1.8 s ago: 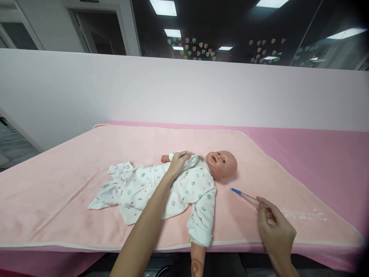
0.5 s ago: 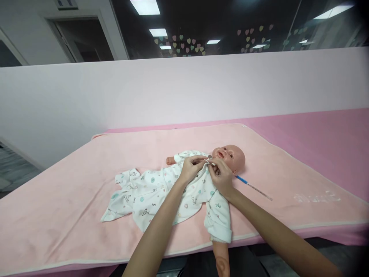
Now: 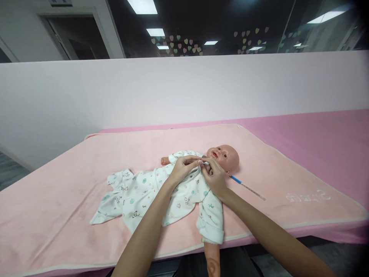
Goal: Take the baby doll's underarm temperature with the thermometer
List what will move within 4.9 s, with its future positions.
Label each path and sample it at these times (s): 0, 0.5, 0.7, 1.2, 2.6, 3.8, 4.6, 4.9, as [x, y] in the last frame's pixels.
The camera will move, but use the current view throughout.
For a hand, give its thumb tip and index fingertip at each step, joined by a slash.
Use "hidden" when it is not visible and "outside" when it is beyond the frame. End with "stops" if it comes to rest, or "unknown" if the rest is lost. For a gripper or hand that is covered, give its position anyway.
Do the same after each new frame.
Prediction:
left hand: [202, 163]/[204, 159] [199, 163]/[199, 158] [199, 164]/[199, 157] [200, 163]/[200, 156] [199, 164]/[200, 161] [200, 165]/[201, 162] [192, 176]/[193, 169] [191, 174]/[191, 166]
right hand: [205, 166]/[201, 161] [203, 167]/[201, 162] [204, 167]/[202, 161] [205, 166]/[200, 162] [202, 169]/[200, 165] [201, 170]/[204, 170] [205, 165]/[203, 164] [207, 165]/[203, 161]

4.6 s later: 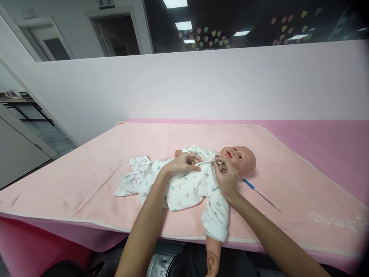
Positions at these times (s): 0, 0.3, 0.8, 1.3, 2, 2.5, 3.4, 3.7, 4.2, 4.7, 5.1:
left hand: [202, 171]/[204, 164] [201, 169]/[203, 161] [203, 171]/[208, 161] [201, 168]/[202, 166] [201, 166]/[202, 166] [203, 167]/[200, 166] [199, 169]/[202, 167] [198, 169]/[202, 167] [200, 170]/[200, 168] [198, 171]/[195, 171] [191, 178]/[191, 173]
right hand: [216, 163]/[215, 161] [218, 163]/[215, 159] [209, 166]/[204, 163] [209, 166]/[204, 165] [208, 166]/[204, 165] [209, 166]/[204, 166] [208, 166]/[204, 166] [208, 166]/[203, 166] [208, 166]/[203, 166] [210, 166]/[204, 164] [196, 175]/[188, 170]

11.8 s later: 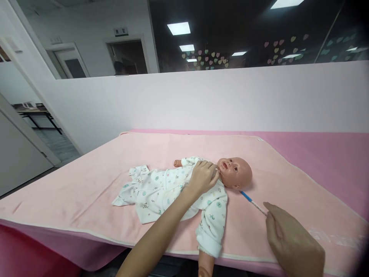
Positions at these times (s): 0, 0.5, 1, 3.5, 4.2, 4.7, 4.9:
thermometer with blue end: [257, 206] [262, 210] [265, 191] [260, 205] [263, 213] stops
left hand: [219, 172]/[220, 170] [210, 174]/[213, 173] [210, 175]/[213, 174] unknown
right hand: [272, 221]/[266, 205] [279, 226]/[278, 225] [279, 180]/[282, 195] [276, 200]/[279, 209] [212, 175]/[205, 170] stops

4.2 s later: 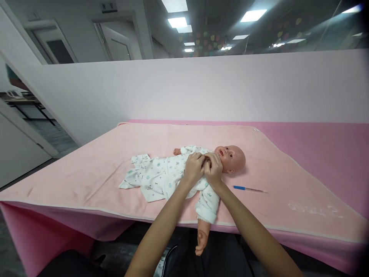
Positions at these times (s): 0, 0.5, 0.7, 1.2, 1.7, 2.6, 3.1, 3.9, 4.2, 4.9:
left hand: [206, 160]/[207, 161] [204, 159]/[204, 161] [204, 160]/[205, 161] [196, 168]/[197, 164] [195, 168]/[196, 164] [191, 165]/[194, 164] [192, 167]/[195, 164] [180, 174]/[184, 169] [179, 172]/[181, 169] [179, 173]/[180, 172]
right hand: [209, 161]/[202, 156] [209, 162]/[201, 156] [208, 162]/[201, 156] [210, 161]/[203, 157] [210, 161]/[202, 157] [196, 166]/[194, 162] [197, 166]/[198, 168] [197, 165]/[201, 171] stops

